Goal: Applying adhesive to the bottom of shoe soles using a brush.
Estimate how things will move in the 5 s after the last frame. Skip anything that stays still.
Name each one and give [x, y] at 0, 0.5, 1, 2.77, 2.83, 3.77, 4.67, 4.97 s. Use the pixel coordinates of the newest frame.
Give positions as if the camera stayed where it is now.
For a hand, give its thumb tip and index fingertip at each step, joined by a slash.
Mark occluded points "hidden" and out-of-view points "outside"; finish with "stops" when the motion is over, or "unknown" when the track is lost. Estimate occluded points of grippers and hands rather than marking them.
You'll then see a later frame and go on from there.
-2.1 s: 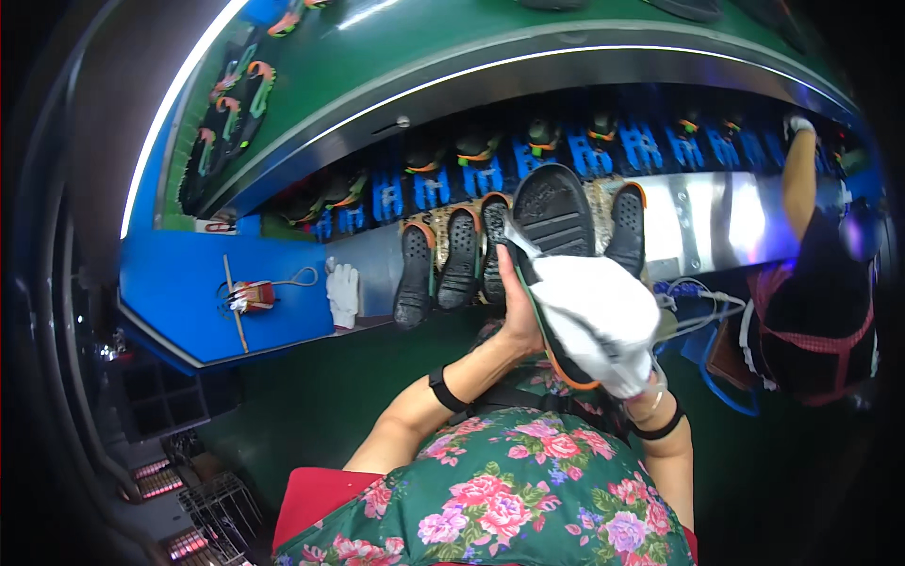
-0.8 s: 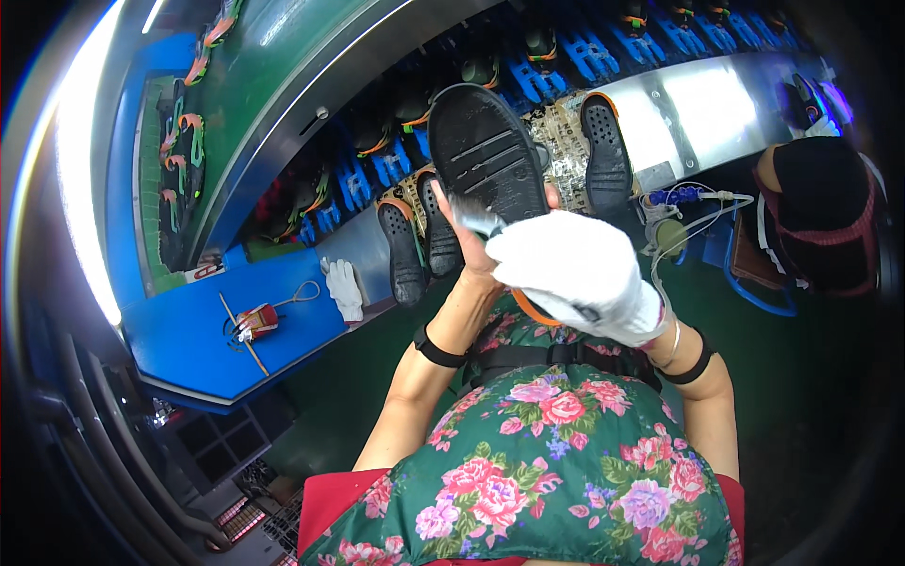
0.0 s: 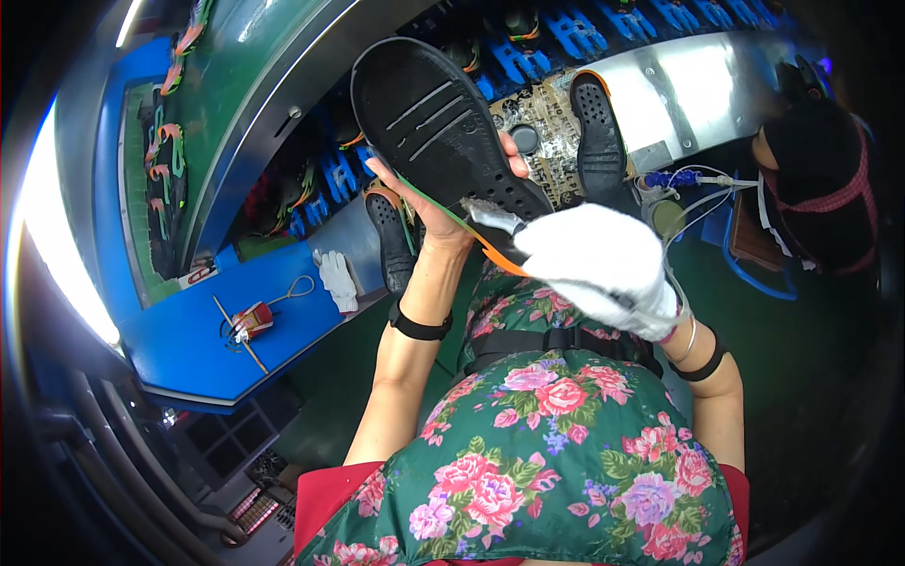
black shoe sole with orange and green trim: [445, 153] [435, 140] [427, 137] [545, 169] [535, 168] [549, 164] [548, 142] [533, 138]
glue brush with feed tube: [544, 238] [564, 244] [567, 253] [567, 302] [582, 285] [637, 250] [545, 183] [548, 176]
left hand: [355, 172]/[477, 114] [333, 169]/[469, 100] [327, 168]/[467, 87] [473, 97]/[570, 139] [452, 96]/[562, 137] [510, 179]/[548, 162] [492, 180]/[573, 167] [490, 162]/[573, 147]
right hand: [547, 279]/[533, 267] [565, 271]/[559, 258] [571, 274]/[566, 262] [568, 315]/[552, 308] [583, 308]/[573, 299] [616, 257]/[609, 234] [570, 236]/[535, 196] [576, 218]/[549, 197]

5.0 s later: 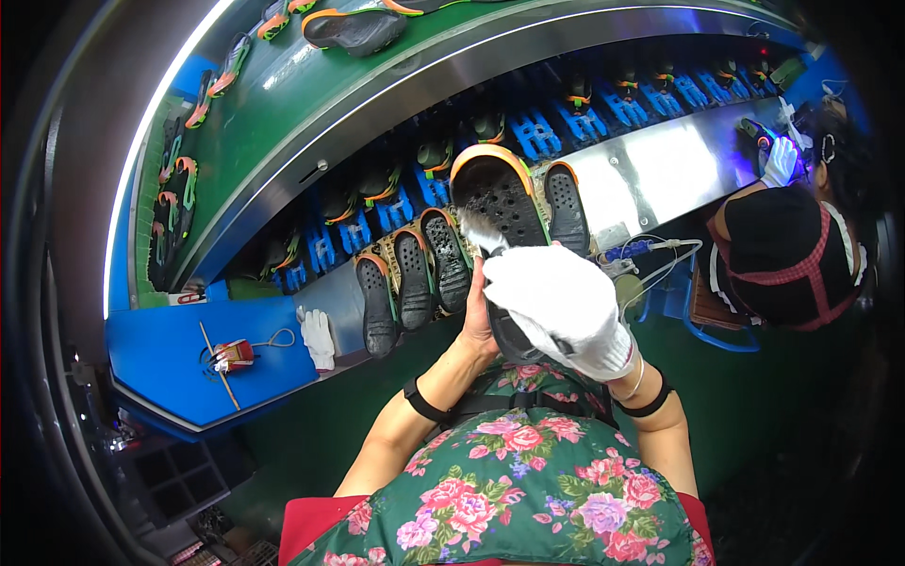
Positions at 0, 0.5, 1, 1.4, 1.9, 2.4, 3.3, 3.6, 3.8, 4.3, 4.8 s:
black shoe sole with orange and green trim: [505, 238] [477, 225] [476, 204] [467, 205] [473, 198] [523, 214] [353, 235] [219, 171] hidden hidden hidden
black shoe sole with orange and green trim: [356, 31] [356, 31] [356, 31] [356, 31] [356, 31] [356, 31] [356, 31] [356, 31] [356, 31] [331, 64] [443, 303]
glue brush with feed tube: [516, 272] [536, 256] [519, 294] [528, 317] [529, 317] [529, 348] [554, 243] [536, 254] [542, 271] [576, 270] [569, 272]
left hand: [471, 255]/[535, 246] [436, 231]/[516, 204] [433, 215]/[522, 191] [420, 209]/[512, 180] [414, 210]/[506, 178] [458, 212]/[529, 209] [293, 288]/[380, 215] [200, 222]/[229, 166] [228, 174]/[256, 138] [308, 117]/[296, 107] [392, 220]/[408, 223]
right hand: [535, 302]/[516, 287] [529, 286]/[519, 272] [521, 312]/[508, 298] [531, 330]/[520, 320] [524, 340]/[513, 329] [526, 360]/[512, 352] [566, 254]/[564, 236] [531, 265]/[525, 249] [535, 278]/[530, 263] [567, 275]/[563, 260] [570, 283]/[565, 264]

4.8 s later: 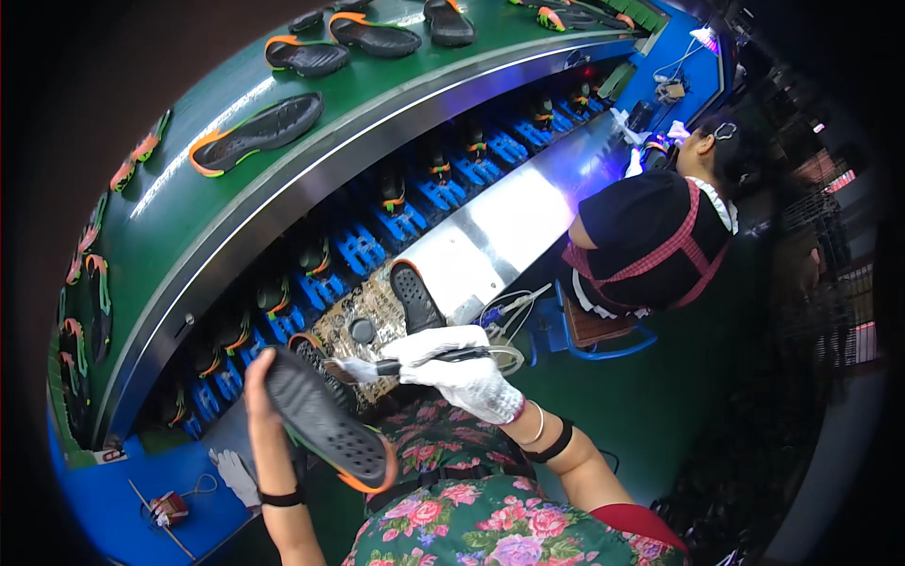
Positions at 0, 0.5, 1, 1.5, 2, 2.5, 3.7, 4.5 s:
black shoe sole with orange and green trim: [325, 420] [372, 407] [366, 379] [351, 374] [353, 370] [341, 370] [304, 351] [310, 344]
glue brush with feed tube: [410, 364] [406, 357] [364, 347] [358, 381] [369, 372] [384, 404] [401, 414] [407, 417]
left hand: [261, 356]/[275, 355] [311, 391]/[387, 376] [312, 375]/[374, 337] [297, 379]/[358, 340] [301, 375]/[356, 339] [283, 371]/[358, 339] [237, 369]/[317, 308] [236, 358]/[331, 316]
right hand: [415, 373]/[404, 359] [405, 365]/[395, 351] [379, 390]/[349, 372] [384, 407]/[354, 388] [386, 402]/[366, 393] [395, 419]/[377, 410] [408, 428]/[394, 421] [411, 431]/[402, 425]

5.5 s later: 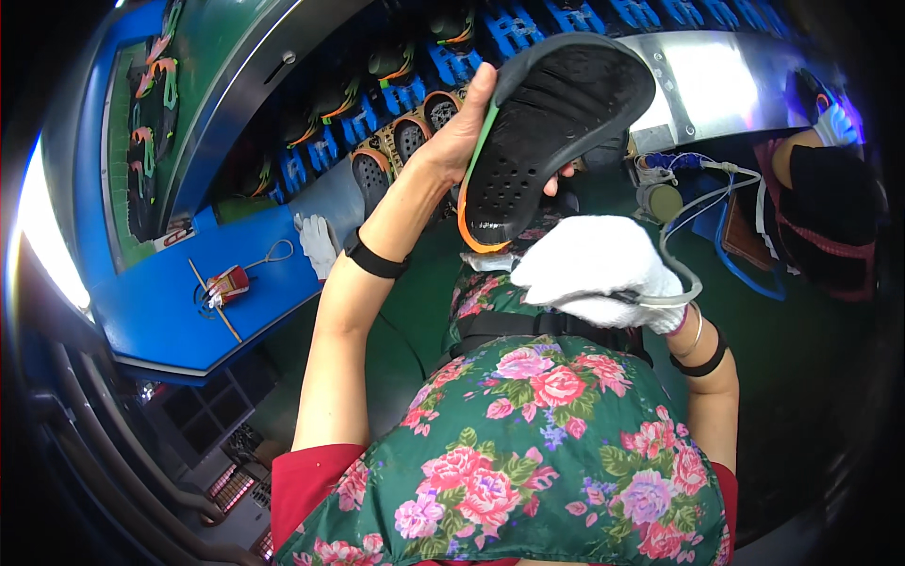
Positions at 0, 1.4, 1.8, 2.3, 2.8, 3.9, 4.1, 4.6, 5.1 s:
black shoe sole with orange and green trim: [544, 134] [571, 138] [580, 142] [543, 126] [514, 81] [505, 75] [525, 72] [576, 104] [535, 108]
glue brush with feed tube: [549, 280] [652, 162] [605, 137] [607, 140] [571, 165] [581, 246] [571, 238] [564, 271] [596, 150]
left hand: [448, 55]/[573, 108] [490, 129]/[582, 130] [519, 150]/[592, 150] [499, 119]/[587, 122] [456, 95]/[566, 74] [428, 81]/[561, 61] [447, 73]/[567, 64] [490, 79]/[586, 95] [477, 105]/[548, 104]
right hand: [548, 290]/[531, 284] [647, 198]/[643, 170] [605, 206]/[580, 156] [607, 187]/[597, 164] [573, 208]/[556, 182] [576, 269]/[575, 260] [564, 268]/[547, 257] [562, 294]/[548, 281] [587, 161]/[575, 148]

